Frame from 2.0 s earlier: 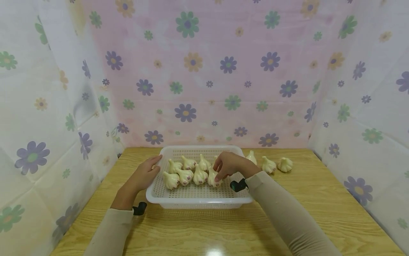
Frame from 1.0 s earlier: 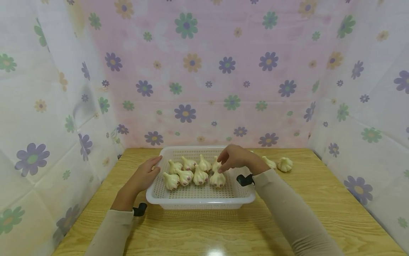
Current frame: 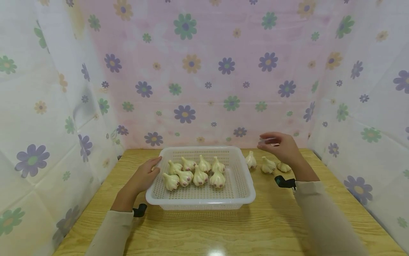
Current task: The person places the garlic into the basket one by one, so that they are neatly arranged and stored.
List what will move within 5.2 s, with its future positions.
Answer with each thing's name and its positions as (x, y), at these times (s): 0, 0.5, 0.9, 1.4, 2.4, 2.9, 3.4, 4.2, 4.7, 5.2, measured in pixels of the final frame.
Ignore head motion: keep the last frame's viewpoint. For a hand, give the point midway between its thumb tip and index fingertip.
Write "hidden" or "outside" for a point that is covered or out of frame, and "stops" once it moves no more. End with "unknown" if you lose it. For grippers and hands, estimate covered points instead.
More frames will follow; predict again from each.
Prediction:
white garlic bulb: (284, 167) (284, 167) (284, 167) (284, 167) (286, 167) (286, 166) (287, 160) (277, 148) (266, 144) (249, 141)
right hand: (263, 142) (289, 146) (291, 155) (288, 159) (290, 162) (291, 161) (294, 155) (286, 143) (273, 138) (252, 136)

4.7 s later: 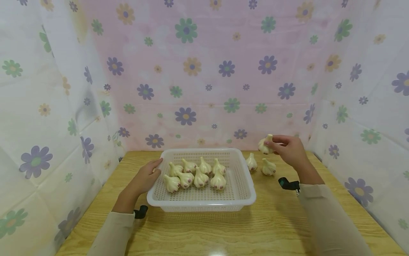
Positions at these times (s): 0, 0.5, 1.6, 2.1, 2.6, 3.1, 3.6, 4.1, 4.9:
white garlic bulb: (266, 146) (249, 143) (219, 150) (206, 160) (196, 172) (185, 185) (178, 191) (177, 195) (172, 196)
right hand: (273, 140) (253, 138) (220, 146) (208, 156) (196, 168) (185, 184) (179, 189) (178, 194) (174, 196)

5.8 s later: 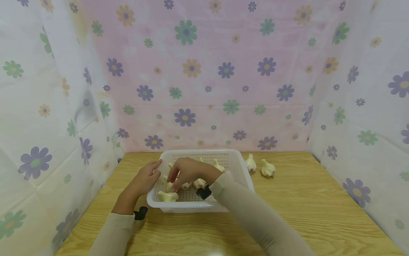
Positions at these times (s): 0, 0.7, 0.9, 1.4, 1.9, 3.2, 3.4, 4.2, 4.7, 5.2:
white garlic bulb: (268, 169) (268, 169) (268, 169) (268, 169) (268, 169) (268, 168) (268, 168) (267, 167) (266, 164) (261, 160)
right hand: (173, 187) (205, 163) (216, 158) (243, 154) (267, 148) (268, 167) (268, 167) (269, 167) (268, 164) (263, 161)

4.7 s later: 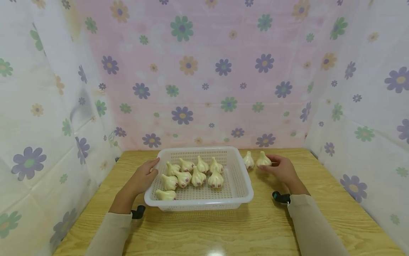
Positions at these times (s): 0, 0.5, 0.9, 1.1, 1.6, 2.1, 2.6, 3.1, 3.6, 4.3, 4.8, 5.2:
white garlic bulb: (263, 161) (259, 157) (253, 150) (249, 146) (237, 142) (219, 147) (205, 158) (193, 173) (186, 184) (184, 192) stops
right hand: (266, 161) (261, 158) (256, 151) (252, 148) (239, 142) (221, 151) (206, 159) (196, 173) (191, 185) (196, 191) (195, 195) (191, 193)

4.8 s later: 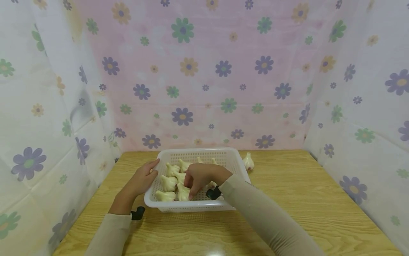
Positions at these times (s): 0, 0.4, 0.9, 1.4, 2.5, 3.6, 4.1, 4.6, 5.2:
white garlic bulb: (248, 162) (248, 162) (248, 162) (248, 162) (248, 162) (248, 161) (249, 161) (250, 162) (255, 152)
right hand: (195, 195) (191, 194) (194, 187) (207, 160) (260, 143) (251, 159) (251, 163) (254, 161) (260, 149)

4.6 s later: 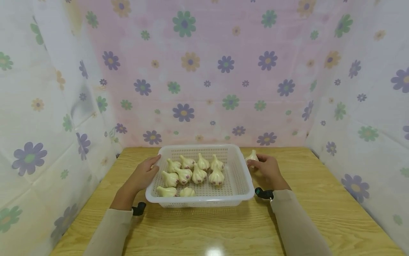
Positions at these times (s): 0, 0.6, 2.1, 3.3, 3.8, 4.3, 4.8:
white garlic bulb: (252, 159) (257, 150) (224, 154) (208, 189) (207, 190) (203, 190) (203, 190)
right hand: (255, 158) (262, 146) (229, 149) (208, 186) (208, 187) (211, 182) (243, 161)

